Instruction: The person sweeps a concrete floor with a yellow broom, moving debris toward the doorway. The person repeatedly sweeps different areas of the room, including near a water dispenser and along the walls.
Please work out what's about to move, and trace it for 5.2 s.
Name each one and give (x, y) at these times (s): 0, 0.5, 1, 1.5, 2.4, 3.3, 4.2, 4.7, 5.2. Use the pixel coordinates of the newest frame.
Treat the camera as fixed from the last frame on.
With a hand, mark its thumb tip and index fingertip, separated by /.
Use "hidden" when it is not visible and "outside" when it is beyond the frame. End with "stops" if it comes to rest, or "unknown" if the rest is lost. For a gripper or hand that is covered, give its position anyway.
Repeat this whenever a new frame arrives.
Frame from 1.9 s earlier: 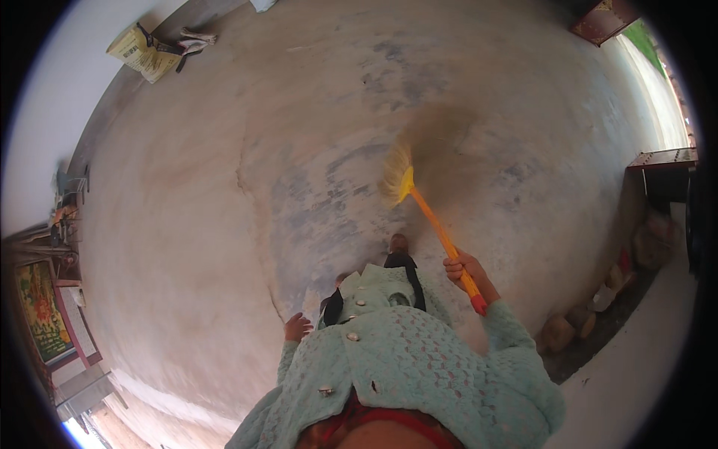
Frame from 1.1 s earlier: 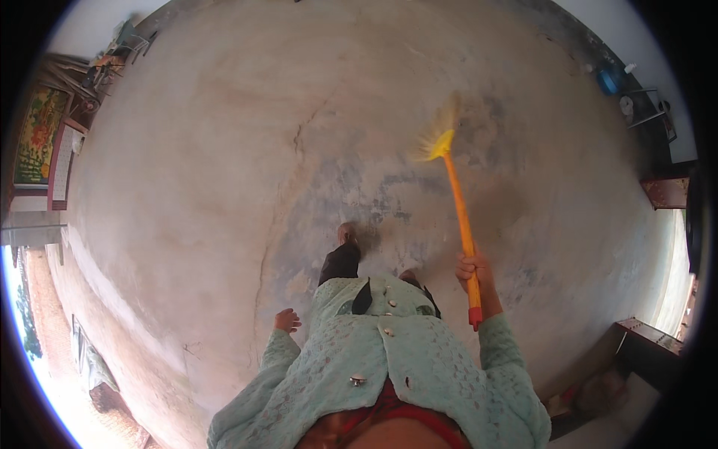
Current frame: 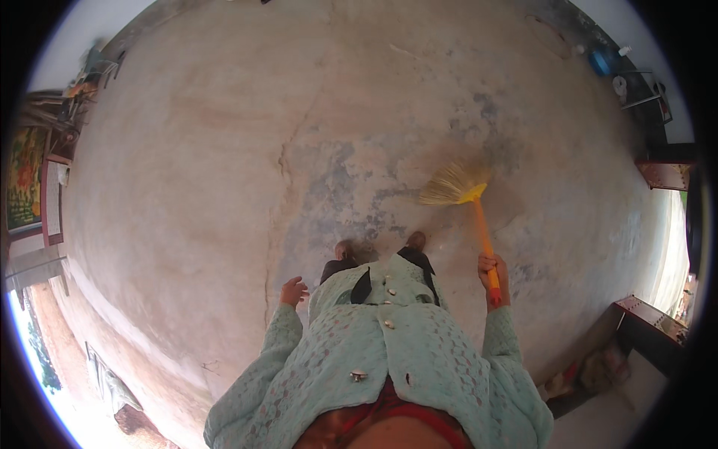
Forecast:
yellow broom with orange handle: (478, 209) (399, 169) (398, 150) (518, 199) (503, 213) (280, 150) (442, 165) (376, 120) (288, 121)
left hand: (302, 286)/(302, 280) (300, 301)/(299, 296) (291, 315)/(290, 310) (306, 277)/(305, 270) (365, 237)/(367, 227) (301, 243)/(297, 236) (373, 242)/(377, 234) (351, 223)/(345, 219) (317, 190)/(314, 192)
right hand: (488, 255)/(488, 255) (440, 252)/(434, 245) (423, 185)/(421, 185) (509, 237)/(509, 236) (476, 245)/(476, 243) (417, 243)/(420, 231) (453, 266)/(456, 258) (482, 266)/(482, 260) (481, 200)/(480, 189)

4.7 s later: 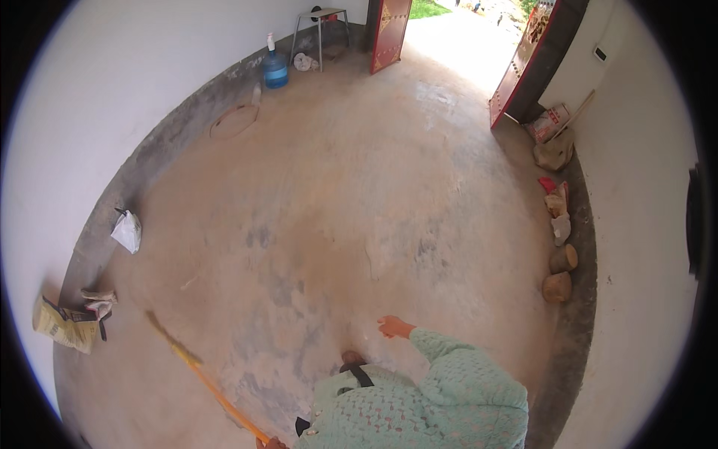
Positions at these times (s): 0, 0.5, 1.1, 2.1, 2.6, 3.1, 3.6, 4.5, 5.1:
yellow broom with orange handle: (209, 384) (195, 422) (221, 350) (181, 321) (225, 329) (263, 277) (194, 338) (238, 319) (180, 341)
left hand: (275, 437)/(272, 437) (253, 434)/(254, 435) (253, 383)/(253, 384) (213, 401)/(216, 405) (249, 385)/(246, 384) (258, 365)/(255, 358) (245, 410)/(233, 400) (272, 389)/(265, 382) (235, 394)/(225, 388)
right hand: (379, 329)/(377, 323) (309, 322)/(302, 314) (347, 337)/(345, 332) (344, 314)/(344, 309) (348, 321)/(348, 316) (346, 315)/(345, 311) (340, 318)/(340, 312) (339, 313)/(337, 309) (323, 296)/(321, 294)

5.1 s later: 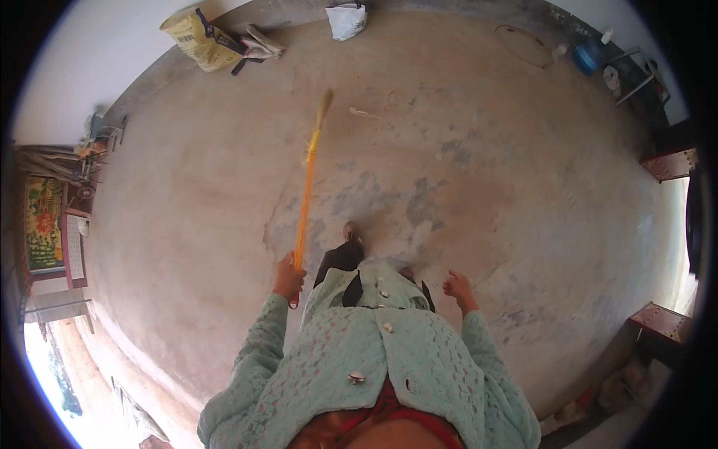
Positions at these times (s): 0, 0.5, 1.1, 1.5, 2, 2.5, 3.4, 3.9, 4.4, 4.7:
yellow broom with orange handle: (309, 180) (335, 155) (409, 125) (321, 104) (386, 128) (452, 132) (368, 116) (472, 128) (414, 75) (354, 105)
left hand: (304, 272)/(301, 255) (330, 222)/(328, 217) (330, 204)/(343, 187) (296, 187)/(293, 170) (347, 185)/(347, 182) (357, 183)/(366, 169) (344, 164)/(345, 160) (395, 170)/(404, 163) (378, 142)/(380, 123) (343, 157)/(342, 152)
right hand: (449, 279)/(449, 271) (460, 249)/(464, 244) (465, 225)/(465, 221) (459, 230)/(455, 230) (457, 237)/(456, 236) (458, 231)/(457, 229) (456, 241)/(453, 238) (440, 178)/(439, 185) (378, 122)/(387, 115) (359, 134)/(358, 135)

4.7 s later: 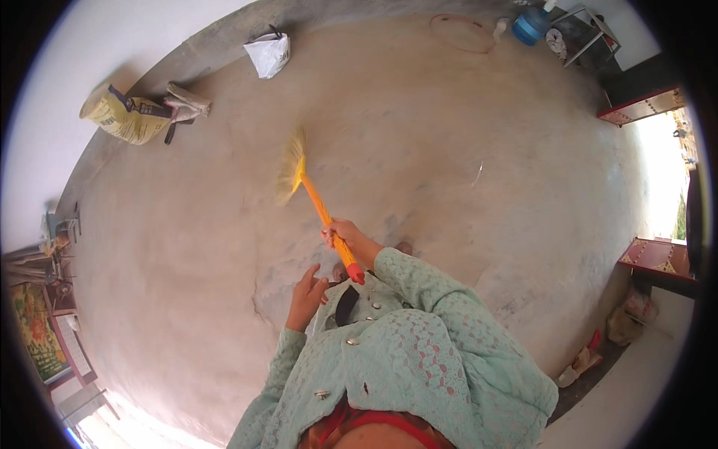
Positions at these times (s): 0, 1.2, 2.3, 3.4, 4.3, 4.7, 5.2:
yellow broom with orange handle: (312, 193) (517, 180) (295, 142) (367, 89) (427, 110) (433, 79) (305, 72)
left hand: (325, 280)/(320, 266) (341, 266)/(336, 252) (316, 234)/(318, 226) (329, 225)/(325, 218) (334, 223)/(330, 216) (332, 202)/(328, 196) (331, 156)/(328, 147)
right hand: (327, 227)/(326, 227) (501, 223)/(503, 220) (323, 166)/(322, 164) (418, 139)/(412, 133) (449, 143)/(448, 141) (461, 127)/(456, 120) (341, 87)/(334, 87)

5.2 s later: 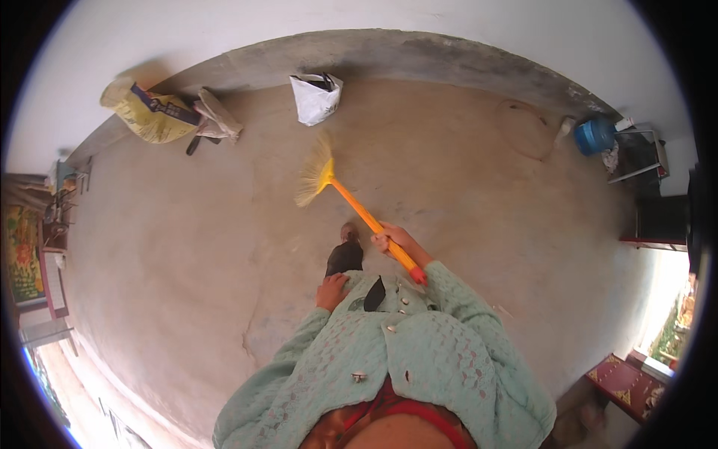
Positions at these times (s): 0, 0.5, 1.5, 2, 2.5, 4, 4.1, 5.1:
yellow broom with orange handle: (346, 195) (438, 190) (403, 132) (501, 156) (445, 108) (511, 129) (505, 122) (548, 185)
left hand: (348, 291)/(347, 279) (344, 260)/(343, 249) (348, 259)/(346, 250) (355, 240)/(352, 234) (369, 209)/(366, 199) (363, 137)/(363, 134) (359, 141)/(360, 138) (405, 126)/(408, 125)
right hand: (379, 235)/(372, 224) (453, 236)/(454, 228) (427, 163)/(427, 166) (508, 197)/(507, 191) (478, 154)/(470, 145) (499, 158)/(502, 157) (497, 155)/(499, 152) (520, 190)/(522, 195)

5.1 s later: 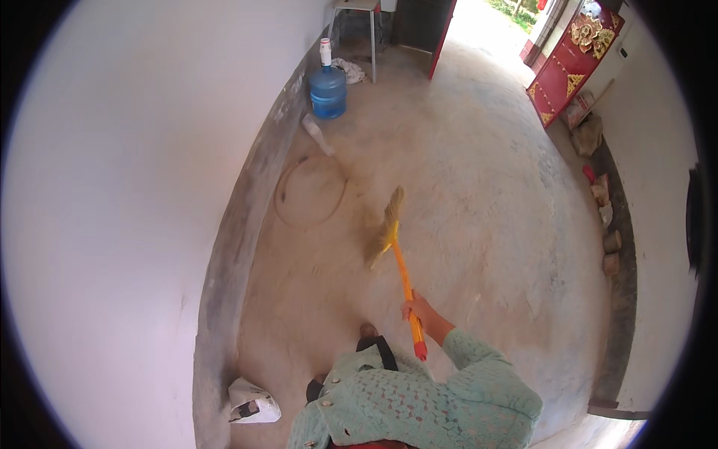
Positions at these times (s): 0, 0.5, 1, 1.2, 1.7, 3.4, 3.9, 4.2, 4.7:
yellow broom with orange handle: (399, 256) (363, 274) (323, 235) (275, 247) (299, 237) (362, 228) (350, 236) (378, 188) (384, 222)
left hand: (312, 380)/(308, 373) (315, 394)/(311, 385) (301, 362)/(296, 353) (294, 364)/(290, 355) (295, 363)/(292, 355) (289, 353)/(286, 348) (290, 358)/(287, 352) (291, 361)/(289, 355) (287, 344)/(284, 337)
right hand: (404, 305)/(406, 295) (395, 303)/(393, 298) (369, 287)/(365, 270) (317, 281)/(310, 270) (338, 277)/(333, 267) (394, 282)/(396, 268) (383, 247)/(382, 257) (397, 212)/(395, 213) (408, 256)/(411, 248)

